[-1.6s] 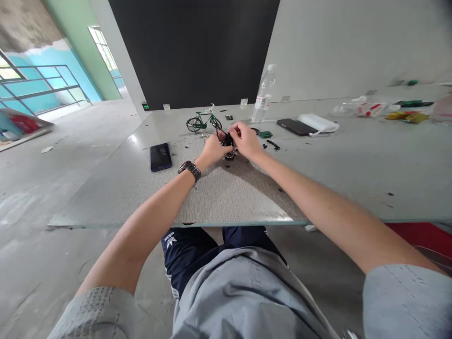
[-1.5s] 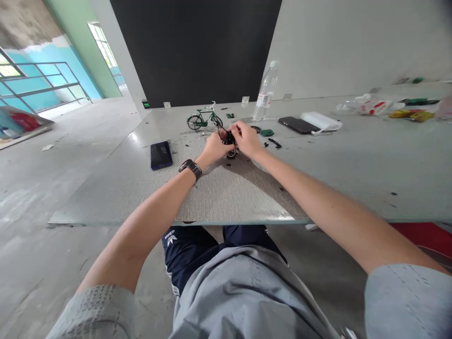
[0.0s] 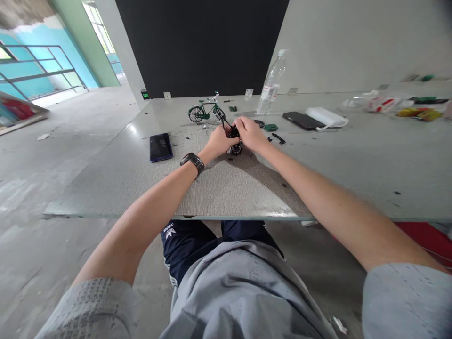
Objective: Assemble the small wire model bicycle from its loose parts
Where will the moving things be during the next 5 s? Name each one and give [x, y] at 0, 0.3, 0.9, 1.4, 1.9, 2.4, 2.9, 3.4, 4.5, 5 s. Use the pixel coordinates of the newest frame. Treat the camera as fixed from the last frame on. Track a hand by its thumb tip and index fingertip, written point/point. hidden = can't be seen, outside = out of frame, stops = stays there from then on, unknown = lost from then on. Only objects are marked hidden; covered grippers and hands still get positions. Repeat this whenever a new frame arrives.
left hand: [239, 141]/[231, 133] [241, 142]/[231, 138] [242, 141]/[234, 139] [239, 140]/[232, 139] [240, 140]/[233, 140] stops

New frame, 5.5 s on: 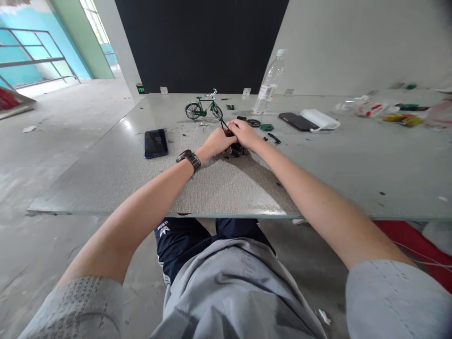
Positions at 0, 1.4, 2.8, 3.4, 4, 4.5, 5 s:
black model bicycle frame with wheel: [232, 138] [237, 138] [234, 140] [228, 135] [218, 127] [215, 125] [214, 125]
left hand: [236, 139]/[232, 142] [241, 141]/[236, 140] [242, 141]/[241, 138] [235, 134]/[229, 136] [226, 122]/[220, 123] [221, 121]/[216, 120] [220, 121]/[215, 120]
right hand: [225, 122]/[231, 131] [236, 107]/[234, 126] [238, 127]/[236, 128] [238, 142]/[236, 142] [232, 116]/[234, 120] [220, 162]/[222, 161] [218, 156]/[222, 155]

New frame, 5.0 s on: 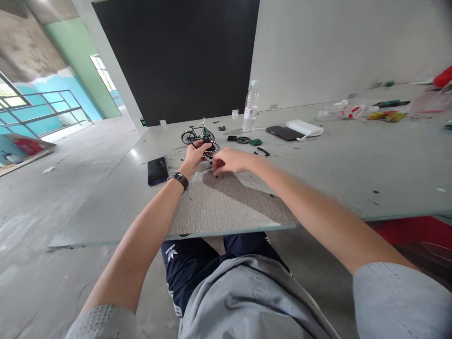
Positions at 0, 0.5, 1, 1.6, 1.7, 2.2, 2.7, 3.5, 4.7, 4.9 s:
black model bicycle frame with wheel: [206, 148] [207, 149] [206, 148] [198, 143] [196, 142] [170, 139] [170, 138] [173, 138] [189, 142] [189, 142]
left hand: [211, 143]/[207, 144] [214, 145]/[209, 146] [211, 143]/[206, 143] [204, 139]/[199, 140] [201, 136]/[196, 138] [172, 134]/[167, 137] [173, 134]/[170, 137] [179, 132]/[174, 136] [194, 137]/[188, 137] [193, 137]/[188, 138]
right hand: [214, 175]/[216, 173] [212, 158]/[214, 157] [247, 149]/[246, 149] [225, 157]/[228, 157] [228, 158]/[229, 158] [236, 153]/[236, 153] [232, 148]/[230, 149] [205, 164]/[201, 161] [235, 154]/[232, 152] [240, 151]/[230, 151]

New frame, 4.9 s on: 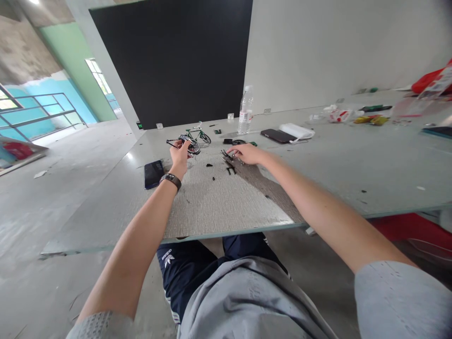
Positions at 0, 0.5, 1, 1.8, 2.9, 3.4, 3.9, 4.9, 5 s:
black model bicycle frame with wheel: [186, 145] [188, 146] [191, 146] [191, 147] [203, 151] [204, 152] [206, 154] stops
left hand: [190, 140]/[185, 141] [194, 141]/[188, 142] [196, 142]/[190, 143] [196, 143]/[190, 143] [207, 146]/[202, 147] [209, 148]/[202, 147] [211, 149]/[206, 150] [212, 152]/[207, 150] [213, 153]/[209, 150]
right hand: [236, 154]/[226, 154] [227, 159]/[228, 160] [242, 146]/[238, 148] [242, 158]/[237, 159] [218, 154]/[213, 157] [217, 156]/[216, 161] [214, 161]/[215, 163] stops

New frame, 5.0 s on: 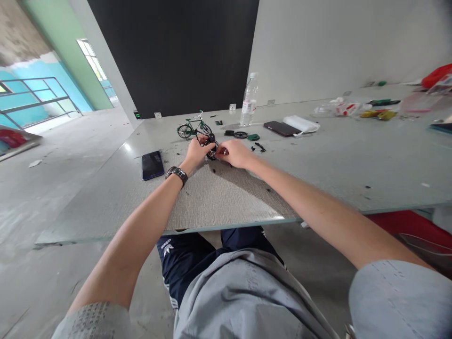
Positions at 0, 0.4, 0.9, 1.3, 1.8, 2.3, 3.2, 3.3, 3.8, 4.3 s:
right hand: [216, 156]/[216, 157] [216, 158]/[222, 160] [216, 158]/[220, 160] [216, 160]/[220, 162] [219, 157]/[221, 160] [226, 151]/[226, 151] [234, 151]/[231, 150] [232, 152]/[230, 151] [230, 150]/[231, 155] [227, 156]/[230, 156]

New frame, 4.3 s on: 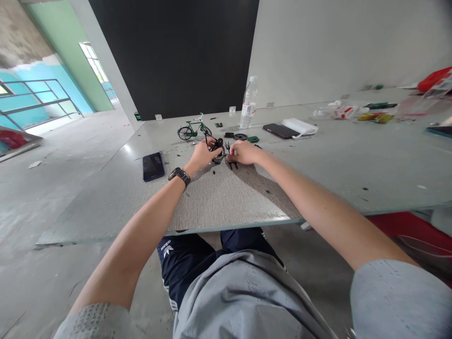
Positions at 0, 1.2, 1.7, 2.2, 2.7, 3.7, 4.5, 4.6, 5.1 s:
black model bicycle frame with wheel: [216, 148] [223, 148] [224, 148] [225, 148] [232, 153] [218, 145] [213, 148] [213, 148] [209, 146]
left hand: [220, 149]/[217, 145] [226, 152]/[224, 148] [227, 153]/[225, 149] [228, 154]/[227, 151] [231, 162]/[233, 154] [222, 150]/[220, 149] [218, 148]/[216, 144] [218, 148]/[215, 144] [215, 147]/[212, 142]

